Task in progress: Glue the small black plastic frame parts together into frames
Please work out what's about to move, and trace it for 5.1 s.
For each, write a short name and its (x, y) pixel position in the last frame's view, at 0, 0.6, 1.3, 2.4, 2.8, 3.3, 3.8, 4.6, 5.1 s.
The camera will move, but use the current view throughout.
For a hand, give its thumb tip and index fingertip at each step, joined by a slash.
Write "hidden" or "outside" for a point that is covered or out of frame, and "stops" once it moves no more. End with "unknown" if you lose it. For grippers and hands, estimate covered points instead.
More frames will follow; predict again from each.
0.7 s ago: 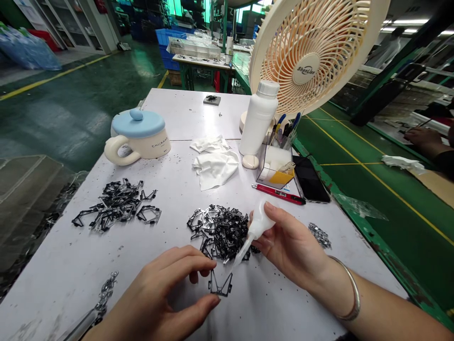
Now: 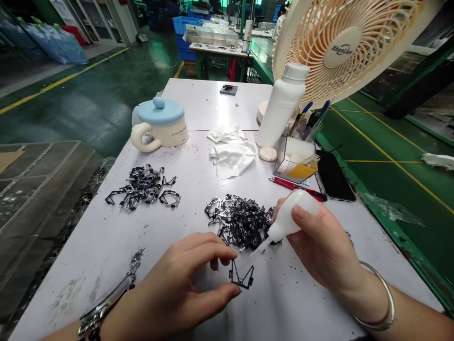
white glue squeeze bottle: (291, 214) (291, 218) (291, 218) (292, 220) (292, 220) (307, 216) (301, 218) (301, 218) (310, 206)
right hand: (294, 207)/(283, 210) (286, 216)/(282, 215) (285, 216)/(283, 218) (286, 217)/(288, 223) (287, 220)/(288, 226) (302, 210)/(307, 220) (296, 216)/(302, 225) (295, 215)/(300, 224) (314, 195)/(308, 208)

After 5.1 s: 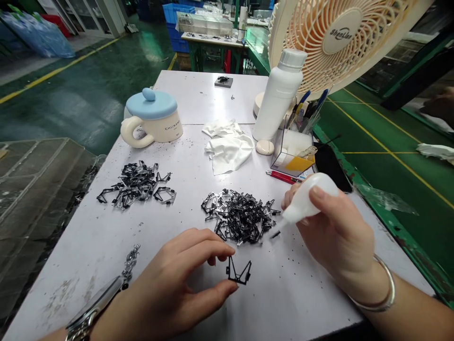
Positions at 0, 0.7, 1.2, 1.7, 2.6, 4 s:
white glue squeeze bottle: (306, 199) (261, 176) stops
small black plastic frame: (238, 275) (248, 321) (253, 337) outside (231, 270) (224, 265)
tiny metallic insert: hidden hidden hidden (164, 246) (243, 249) (227, 261)
left hand: (223, 277)/(234, 257) (236, 326)/(250, 302) outside outside (225, 274)/(231, 258) (220, 266)/(222, 264)
right hand: (311, 187)/(305, 200) (270, 184)/(291, 165) (135, 254)/(134, 254) (173, 248)/(165, 250) (246, 247)/(242, 248) (230, 257)/(228, 261)

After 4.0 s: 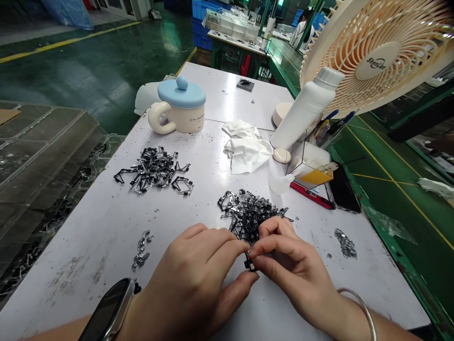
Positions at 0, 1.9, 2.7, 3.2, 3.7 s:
small black plastic frame: (250, 263) (258, 272) (258, 275) (256, 275) (256, 273)
thin black stick tool: hidden (342, 216) (295, 251) (417, 164) (367, 156)
left hand: (246, 264)/(248, 262) (253, 282)/(249, 269) (256, 287)/(250, 274) (253, 282)/(247, 272) (252, 280)/(246, 266)
right hand: (255, 256)/(250, 260) (401, 214)/outside (305, 235)/(330, 238) (427, 158)/outside (384, 153)/(376, 149)

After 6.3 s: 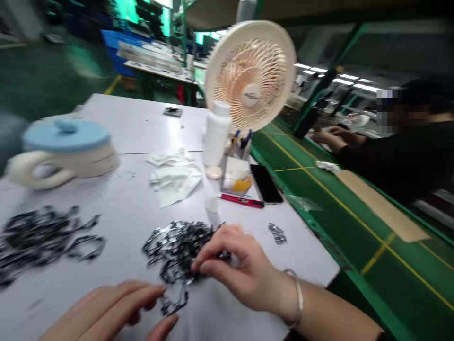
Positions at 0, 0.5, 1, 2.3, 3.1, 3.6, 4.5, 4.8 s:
small black plastic frame: hidden (168, 304) (165, 311) (166, 312) (170, 312) (171, 313) (176, 316) (177, 326)
tiny metallic insert: (194, 269) (186, 287) (182, 294) (182, 295) (183, 296) (183, 297) hidden hidden
right hand: (201, 267)/(197, 268) (196, 283)/(185, 285) (192, 289)/(182, 290) (193, 289)/(183, 291) (191, 292)/(183, 294) (192, 293)/(184, 296) (185, 325)/(184, 289) (184, 326)/(180, 301)

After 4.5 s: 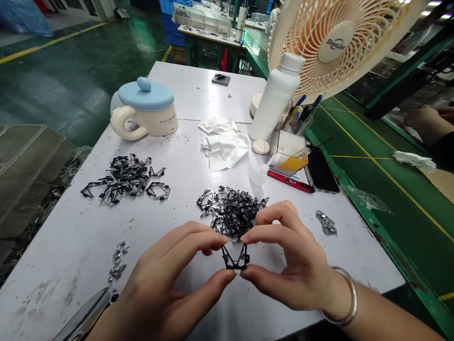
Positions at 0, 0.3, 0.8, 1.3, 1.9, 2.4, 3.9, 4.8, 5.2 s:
small black plastic frame: (236, 260) (238, 269) (235, 272) (234, 270) (233, 267) (233, 265) stops
left hand: (219, 268)/(226, 242) (234, 264)/(237, 259) (237, 262)/(241, 263) (237, 260)/(243, 270) (234, 257)/(237, 264) (232, 252)/(231, 243) (231, 251)/(229, 249) stops
right hand: (244, 271)/(245, 242) (243, 272)/(242, 251) (237, 279)/(238, 254) (237, 278)/(239, 257) (235, 273)/(237, 251) (237, 269)/(239, 250) (234, 268)/(237, 249) stops

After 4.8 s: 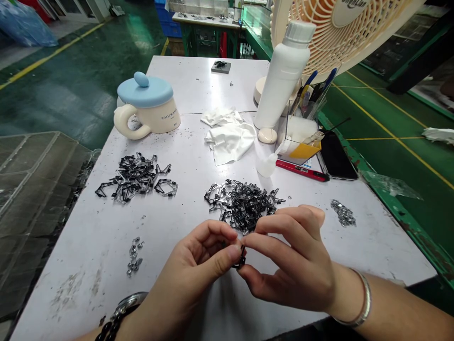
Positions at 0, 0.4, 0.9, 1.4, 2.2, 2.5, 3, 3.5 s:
thin black stick tool: (336, 126) (336, 126) (336, 126) (336, 126) (336, 126) (336, 126) (334, 124) (320, 184)
left hand: (241, 243)/(236, 239) (243, 246)/(236, 240) (243, 250)/(236, 242) (244, 250)/(229, 240) (244, 253)/(230, 243) (239, 253)/(224, 243) (240, 251)/(225, 243) (237, 244)/(225, 242)
right hand: (241, 263)/(244, 242) (243, 263)/(246, 243) (241, 265)/(242, 243) (243, 267)/(245, 246) (255, 274)/(257, 235) (344, 138)/(362, 119) (340, 123)/(336, 113) (399, 144)/(418, 133)

